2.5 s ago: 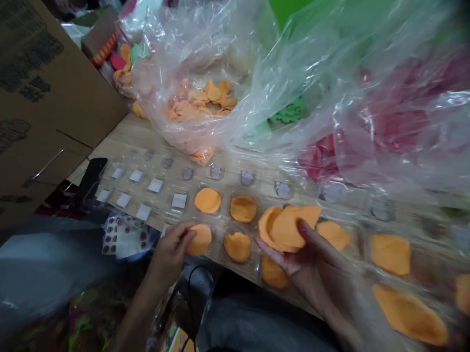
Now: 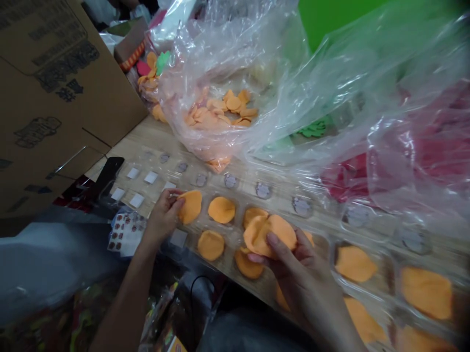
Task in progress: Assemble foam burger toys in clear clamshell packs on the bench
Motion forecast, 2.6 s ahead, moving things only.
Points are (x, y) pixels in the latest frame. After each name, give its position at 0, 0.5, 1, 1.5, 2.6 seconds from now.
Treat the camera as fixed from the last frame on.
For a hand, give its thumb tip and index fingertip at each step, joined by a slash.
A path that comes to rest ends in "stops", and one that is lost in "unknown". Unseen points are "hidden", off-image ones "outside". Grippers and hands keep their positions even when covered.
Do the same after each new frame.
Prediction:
stack of orange foam slices: (269, 235) (264, 235) (244, 234) (238, 246) (230, 242)
left hand: (184, 197)/(181, 194) (176, 205)/(185, 199) (225, 237)/(225, 218) (218, 237)/(222, 241) (179, 241)/(178, 224)
right hand: (268, 232)/(270, 218) (264, 233)/(264, 218) (250, 244)/(244, 215) (237, 245)/(230, 236) (240, 235)/(238, 216)

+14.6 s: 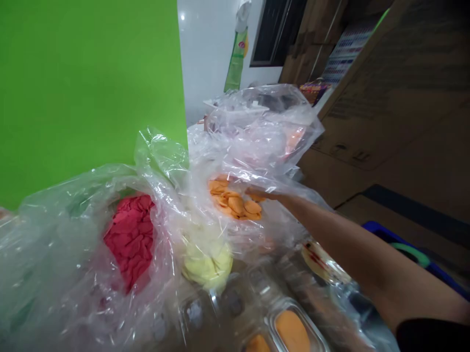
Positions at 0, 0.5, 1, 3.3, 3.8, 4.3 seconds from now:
stack of orange foam slices: hidden (247, 201) (232, 244) hidden hidden hidden

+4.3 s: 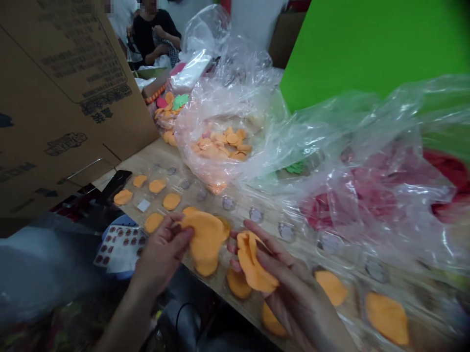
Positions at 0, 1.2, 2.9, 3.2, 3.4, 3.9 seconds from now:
stack of orange foam slices: (255, 262) (283, 274) hidden hidden hidden hidden
right hand: (259, 248)/(247, 224) (290, 260)/(275, 243) unknown

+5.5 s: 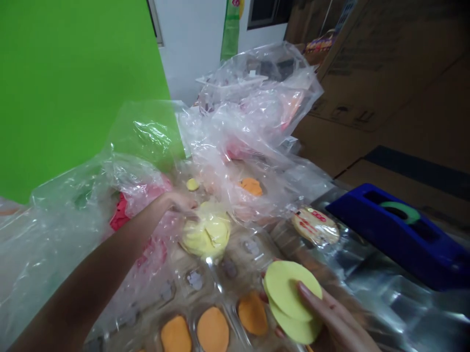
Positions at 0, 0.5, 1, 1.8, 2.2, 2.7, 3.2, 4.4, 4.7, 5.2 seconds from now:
stack of yellow foam discs: hidden (305, 319) (304, 317) outside outside outside outside outside outside outside
yellow foam disc: hidden hidden (195, 200) (190, 290) (211, 335) (221, 337) (222, 337) (212, 332) stops
yellow foam disc: hidden hidden hidden hidden hidden hidden hidden outside (262, 317) (264, 324)

